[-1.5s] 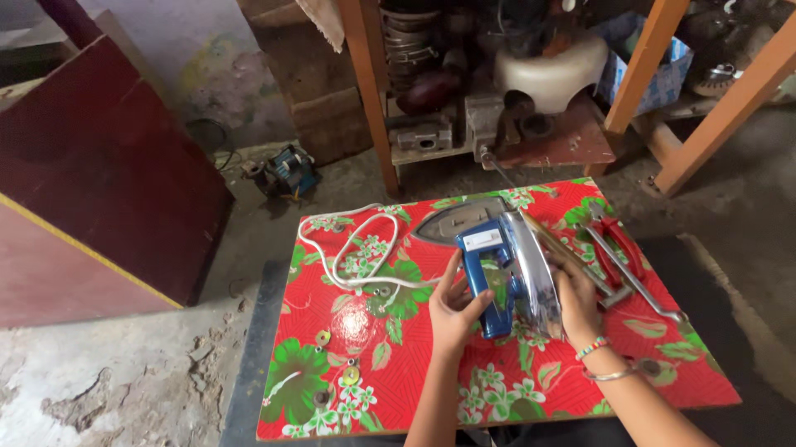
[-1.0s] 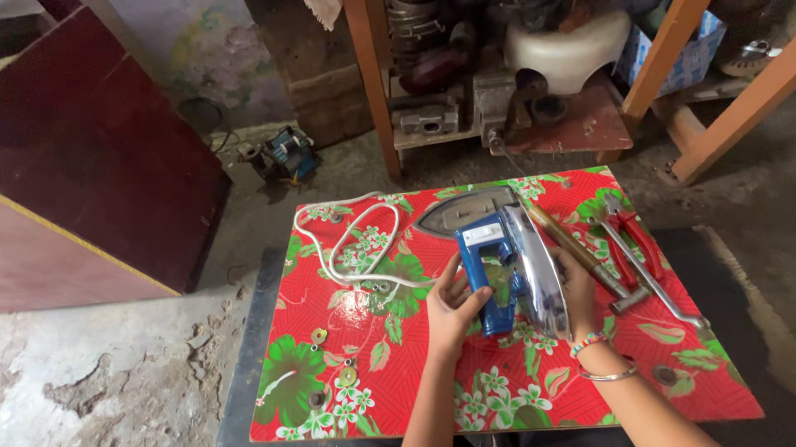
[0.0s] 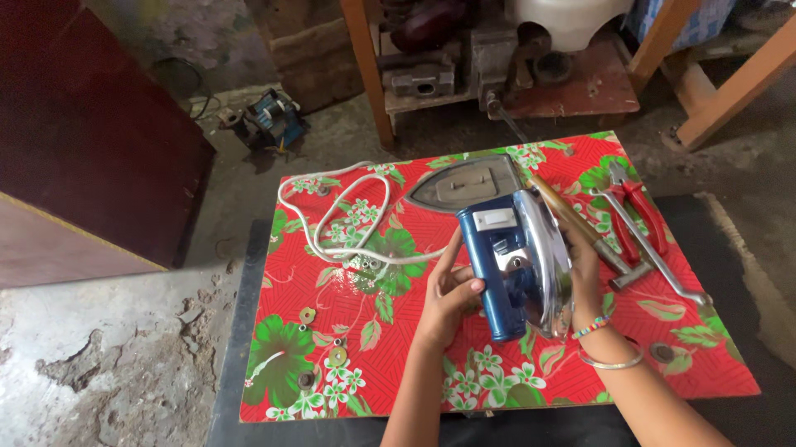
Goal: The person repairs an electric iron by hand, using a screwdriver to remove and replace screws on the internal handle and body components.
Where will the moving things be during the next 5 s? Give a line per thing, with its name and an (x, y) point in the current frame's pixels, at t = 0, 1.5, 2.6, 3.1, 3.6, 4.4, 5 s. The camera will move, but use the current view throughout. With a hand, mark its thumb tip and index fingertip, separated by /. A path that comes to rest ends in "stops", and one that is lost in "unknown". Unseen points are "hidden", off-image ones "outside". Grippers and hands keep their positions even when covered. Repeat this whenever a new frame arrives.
screwdriver with translucent olive handle: hidden (596, 227) (589, 212) (586, 210) (590, 205) (586, 216) (585, 214)
right hand: (555, 246)/(547, 226) (592, 239)/(587, 218) (570, 218)/(570, 207) (577, 224)/(558, 208) (588, 218)/(577, 200) (579, 231)/(575, 210) (576, 226)/(563, 212)

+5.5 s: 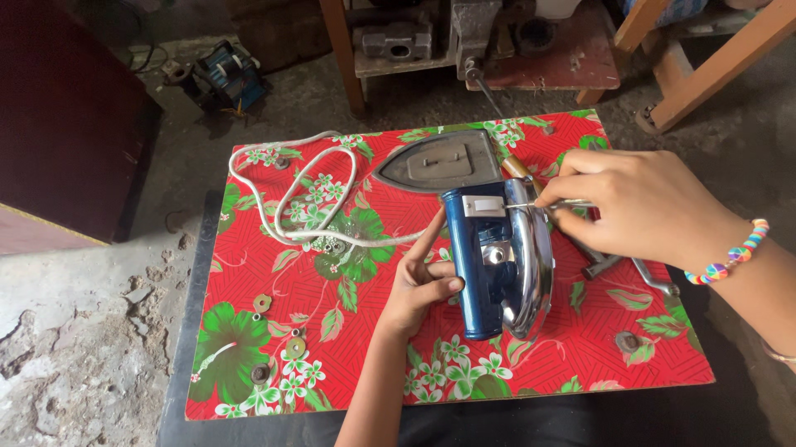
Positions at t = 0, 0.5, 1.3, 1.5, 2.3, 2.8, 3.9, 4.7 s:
screwdriver with translucent olive handle: (567, 204) (565, 208) (566, 211) (559, 206) (554, 206) (570, 203) (549, 208) (559, 220)
right hand: (560, 215)/(545, 204) (551, 221)/(537, 198) (564, 223)/(550, 207) (569, 217)/(545, 201) (556, 220)/(538, 203) (568, 216)/(543, 200) (551, 222)/(533, 202) (557, 231)/(546, 212)

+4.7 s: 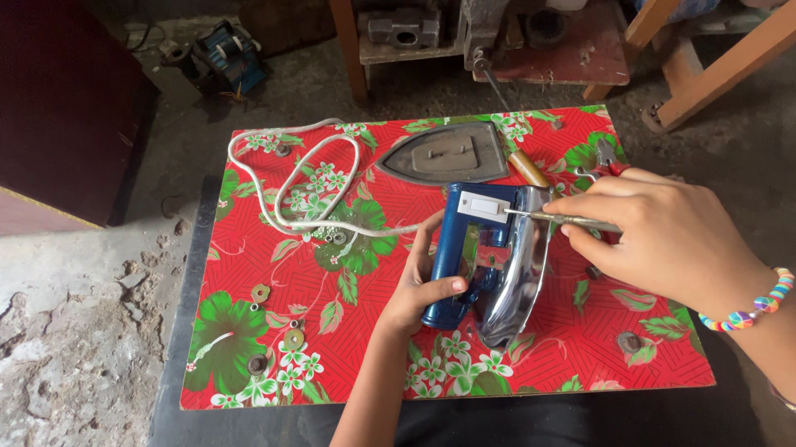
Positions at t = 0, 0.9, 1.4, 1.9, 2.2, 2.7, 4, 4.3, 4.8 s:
screwdriver with translucent olive handle: (568, 220) (576, 223) (578, 211) (559, 210) (562, 203) (563, 210) (584, 216) stops
left hand: (465, 286)/(447, 212) (467, 289)/(449, 214) (471, 301)/(453, 215) stops
right hand: (566, 231)/(556, 211) (569, 239)/(557, 213) (572, 226)/(556, 210) (571, 209)/(568, 207) (567, 212)/(557, 203) (559, 221)/(554, 205) (578, 229)/(572, 212) stops

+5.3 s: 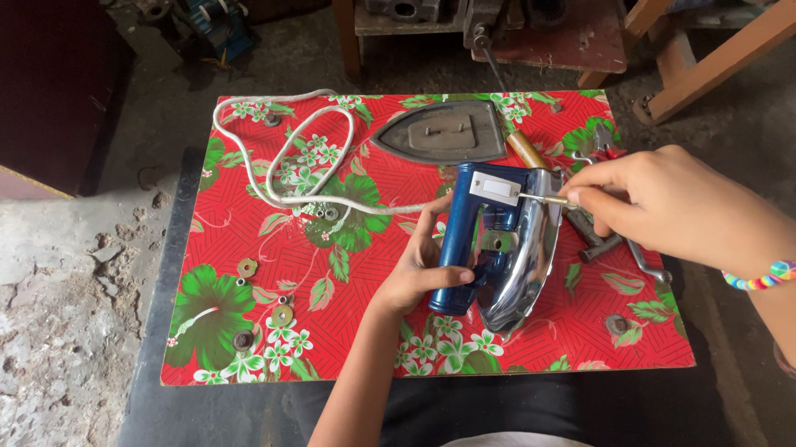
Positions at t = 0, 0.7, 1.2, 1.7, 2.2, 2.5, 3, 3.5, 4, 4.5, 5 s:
screwdriver with translucent olive handle: (572, 201) (567, 181) (546, 190) (556, 185) (546, 190) (551, 187) (568, 190) (539, 187) (553, 185) (537, 192) (548, 189)
right hand: (585, 202)/(565, 195) (566, 191)/(561, 183) (560, 197)/(546, 184) (555, 197)/(581, 189) (555, 200)/(556, 183) (568, 197)/(586, 187) (578, 198)/(562, 186) (590, 188)/(551, 179) (574, 188)/(575, 180) (588, 206)/(554, 191) (533, 206)/(533, 179)

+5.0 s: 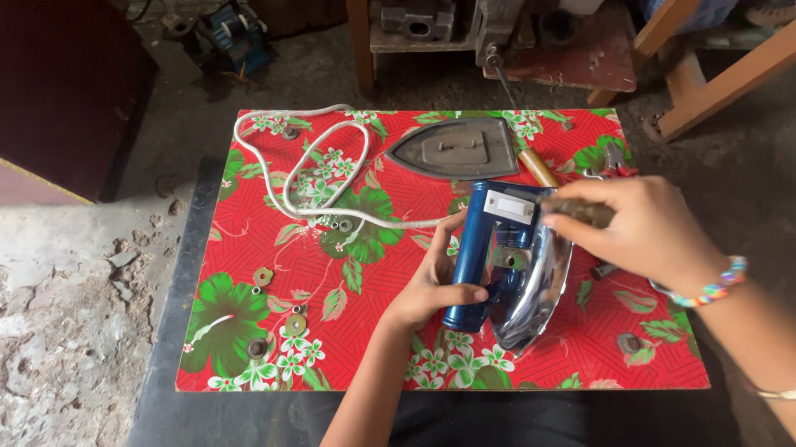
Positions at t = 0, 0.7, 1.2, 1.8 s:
screwdriver with translucent olive handle: (565, 207) (536, 214) (548, 208) (554, 207)
right hand: (550, 224)/(550, 197) (533, 225)/(534, 207) (533, 217)/(547, 205) (543, 216)/(551, 202)

